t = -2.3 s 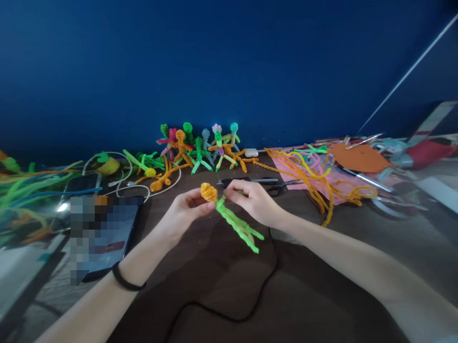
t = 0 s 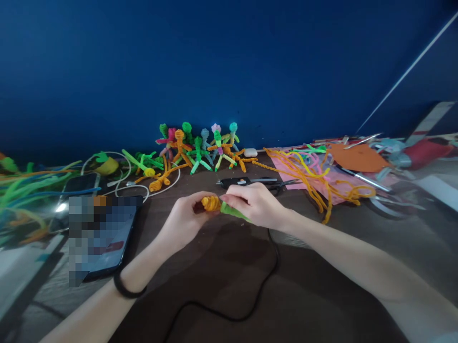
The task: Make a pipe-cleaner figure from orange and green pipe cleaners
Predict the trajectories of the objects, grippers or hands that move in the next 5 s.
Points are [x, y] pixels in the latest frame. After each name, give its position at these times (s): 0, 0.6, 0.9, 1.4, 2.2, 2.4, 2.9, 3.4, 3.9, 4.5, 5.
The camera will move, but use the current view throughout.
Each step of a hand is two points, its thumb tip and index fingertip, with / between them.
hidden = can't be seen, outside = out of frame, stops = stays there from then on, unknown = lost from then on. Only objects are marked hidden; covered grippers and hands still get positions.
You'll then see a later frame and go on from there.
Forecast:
green pipe-cleaner figure with orange head: [225, 207] [240, 209] [233, 200] [222, 196] [218, 205] stops
left hand: [219, 212]/[219, 202] [226, 213]/[218, 201] [220, 205]/[213, 197] [211, 201]/[209, 196] [218, 210]/[216, 203] [220, 210]/[216, 203] [222, 210]/[217, 201] [221, 205]/[216, 199] [216, 206]/[213, 200] [207, 210]/[217, 200] [218, 206]/[216, 203]
right hand: [223, 199]/[230, 209] [221, 194]/[226, 217] [215, 200]/[222, 215] [217, 209]/[222, 222] [227, 206]/[234, 211] [226, 202]/[229, 204] [224, 199]/[229, 202] [225, 195]/[224, 200] [223, 204]/[222, 202] [224, 206]/[221, 204] [222, 207]/[220, 208]

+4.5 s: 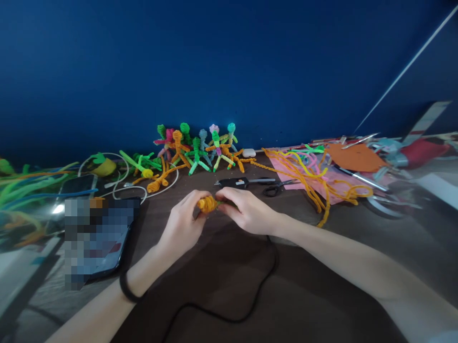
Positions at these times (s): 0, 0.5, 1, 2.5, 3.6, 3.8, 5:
green pipe-cleaner figure with orange head: [214, 204] [212, 203] [211, 199] [208, 204] [195, 198] [194, 194] [194, 213]
left hand: [201, 211]/[211, 202] [213, 208]/[211, 204] [203, 195]/[207, 190] [212, 198]/[214, 196] [197, 187]/[200, 183] [194, 184]/[197, 179] [195, 202]/[187, 202]
right hand: [219, 207]/[215, 205] [216, 209]/[214, 209] [209, 208]/[211, 208] [201, 221]/[204, 236] [193, 232]/[200, 249] [192, 226]/[201, 246] [284, 162]/[283, 156]

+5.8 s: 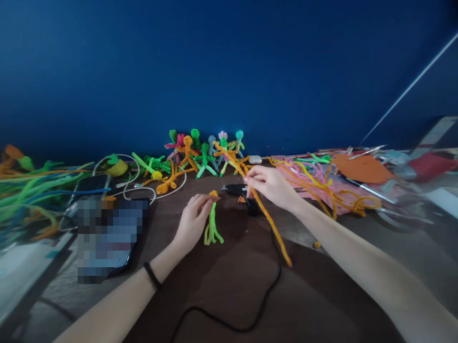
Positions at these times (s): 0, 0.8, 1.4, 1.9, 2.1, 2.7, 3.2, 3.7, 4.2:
orange pipe cleaner: [256, 195] [178, 245] [182, 248] [180, 252] [180, 253] [183, 252] [183, 251] [183, 250] [188, 240]
black-handled scissors: [282, 195] [282, 195] [282, 195] [277, 194] [273, 184] [255, 165] [273, 148] [291, 135] [250, 170]
orange pipe cleaner: hidden hidden hidden hidden [270, 165] [260, 204] [277, 170] [291, 204] [291, 204]
left hand: [213, 201]/[219, 201] [201, 192]/[198, 205] [208, 198]/[209, 210] [207, 198]/[208, 210] [208, 199]/[207, 210] [203, 200]/[205, 204] [200, 199]/[198, 208] [200, 198]/[198, 209] [195, 190]/[204, 180]
right hand: [245, 180]/[248, 185] [246, 189]/[245, 192] [272, 183]/[268, 184] [272, 184]/[269, 185] [273, 176]/[269, 174] [253, 167]/[260, 166] [278, 148]/[281, 148] [312, 137]/[314, 140] [261, 168]/[263, 167]

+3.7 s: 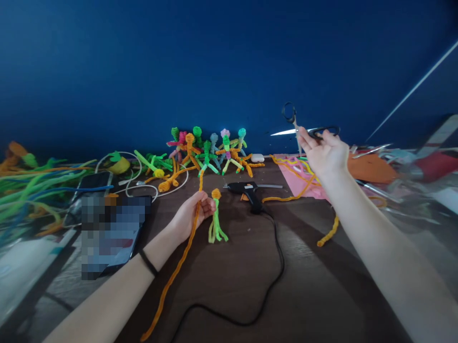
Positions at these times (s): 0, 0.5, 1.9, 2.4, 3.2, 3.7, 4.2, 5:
orange pipe cleaner: [189, 246] [194, 235] [242, 215] [193, 227] [204, 213] [214, 217] [219, 226] [224, 199]
black-handled scissors: [299, 130] [258, 164] [231, 186] [246, 180] [249, 215] [244, 231] [243, 231] [248, 202]
left hand: [205, 194]/[203, 204] [201, 184]/[210, 174] [240, 219]/[252, 213] [189, 178]/[194, 182] [192, 181]/[195, 181] [203, 182]/[209, 181] [212, 190]/[215, 184] [223, 207]/[225, 186]
right hand: [322, 131]/[324, 133] [271, 161]/[272, 160] [237, 201]/[233, 187] [245, 194]/[238, 181] [257, 226]/[251, 228] [255, 244]/[247, 244] [254, 245]/[248, 243] [250, 214]/[246, 213]

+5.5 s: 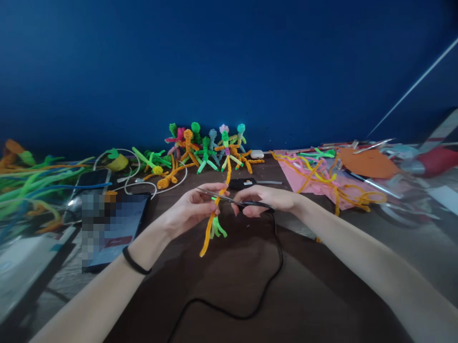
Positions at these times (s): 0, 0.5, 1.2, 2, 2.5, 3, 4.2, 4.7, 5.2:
orange pipe cleaner: [218, 200] [220, 204] [216, 216] [199, 215] [186, 215] [187, 199] [225, 200] [227, 207] [228, 213]
black-handled scissors: [235, 201] [233, 204] [231, 203] [265, 164] [286, 166] [290, 170] [296, 172] stops
short orange pipe-cleaner piece: hidden hidden [239, 178] [203, 154] [197, 163] [187, 162] stops
left hand: [217, 209]/[224, 186] [219, 215]/[230, 191] [218, 214]/[229, 189] [207, 197]/[213, 173] [188, 201]/[196, 188] [187, 188]/[181, 171] [224, 205]/[228, 214] [219, 204]/[222, 218] [223, 207]/[223, 224]
right hand: [240, 214]/[237, 214] [244, 216]/[235, 219] [238, 220]/[235, 219] [258, 176]/[259, 170] [293, 173]/[288, 170] [296, 173]/[292, 171] [237, 195]/[234, 199] [241, 217]/[237, 216] [230, 214]/[235, 225]

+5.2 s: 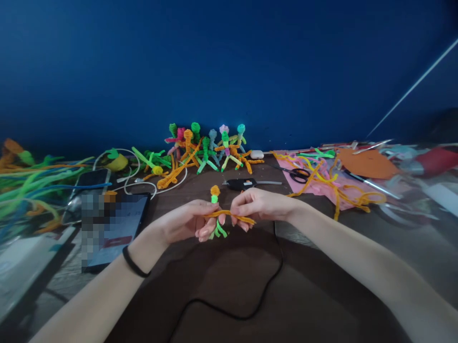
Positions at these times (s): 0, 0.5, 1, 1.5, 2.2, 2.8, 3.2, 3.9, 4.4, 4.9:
orange pipe cleaner: [228, 213] [229, 211] [229, 210] [230, 209] [227, 204] [230, 204] [230, 203] [232, 200] stops
left hand: [223, 207]/[223, 224] [226, 213]/[228, 219] [227, 211]/[229, 215] [229, 211]/[229, 215] [227, 203]/[229, 214] [232, 205]/[231, 214] [232, 203]/[231, 214] [228, 199]/[227, 211] [227, 202]/[230, 204] [230, 205]/[230, 212]
right hand: [230, 214]/[235, 226] [232, 213]/[233, 217] [232, 210]/[232, 215] [229, 207]/[238, 217] [227, 198]/[231, 212] [230, 198]/[233, 213] [229, 197]/[233, 212] [232, 195]/[240, 208] [233, 190]/[238, 203] [231, 193]/[233, 209]

